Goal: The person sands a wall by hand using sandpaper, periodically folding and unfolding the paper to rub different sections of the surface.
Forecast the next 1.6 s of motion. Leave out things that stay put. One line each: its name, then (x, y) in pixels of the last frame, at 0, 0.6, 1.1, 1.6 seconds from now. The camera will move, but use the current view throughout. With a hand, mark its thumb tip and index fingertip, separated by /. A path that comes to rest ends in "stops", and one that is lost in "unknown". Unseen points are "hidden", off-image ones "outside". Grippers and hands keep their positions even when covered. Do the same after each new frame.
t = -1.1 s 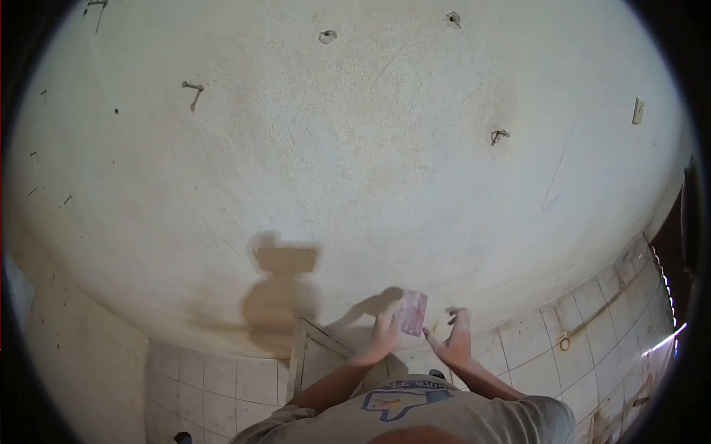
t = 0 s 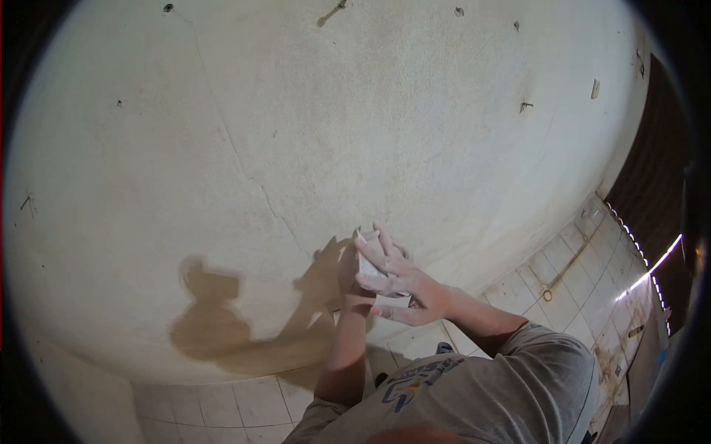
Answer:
sheet of sandpaper: (381, 270) (432, 197) (433, 81) (488, 35)
left hand: (357, 249)/(369, 235) (401, 247)/(390, 232) (409, 259)/(415, 255) (412, 266)/(423, 268)
right hand: (378, 314)/(356, 274) (446, 219)/(439, 190) (426, 122)/(406, 82) (466, 36)/(476, 8)

